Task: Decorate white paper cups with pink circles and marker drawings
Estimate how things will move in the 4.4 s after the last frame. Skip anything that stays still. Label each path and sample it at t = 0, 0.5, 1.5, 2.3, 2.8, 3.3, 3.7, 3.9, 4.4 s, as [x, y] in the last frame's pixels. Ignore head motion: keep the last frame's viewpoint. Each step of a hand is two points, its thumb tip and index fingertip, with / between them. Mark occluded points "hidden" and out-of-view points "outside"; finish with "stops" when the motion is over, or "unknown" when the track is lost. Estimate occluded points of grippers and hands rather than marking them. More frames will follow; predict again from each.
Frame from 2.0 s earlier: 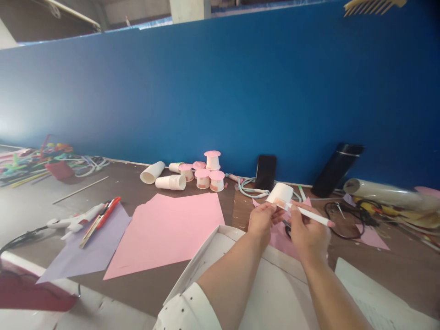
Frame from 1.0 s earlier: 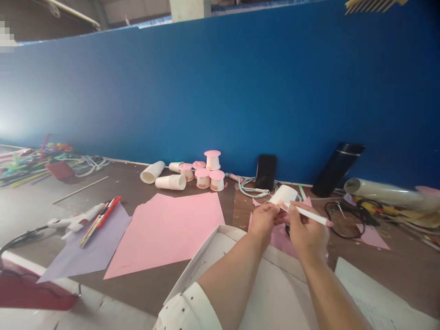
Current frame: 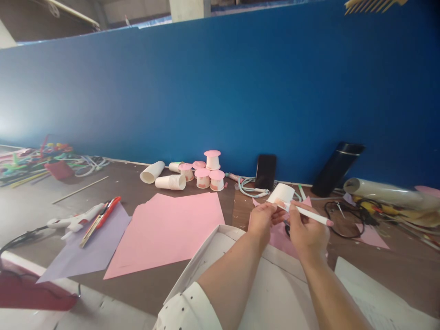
left hand: [279, 203]/[278, 206] [284, 204]/[281, 210] [286, 203]/[283, 211] [287, 206]/[284, 213] [284, 207]/[284, 213] [284, 207]/[284, 213] [286, 203]/[284, 212] [283, 203]/[281, 209] [274, 202]/[275, 204]

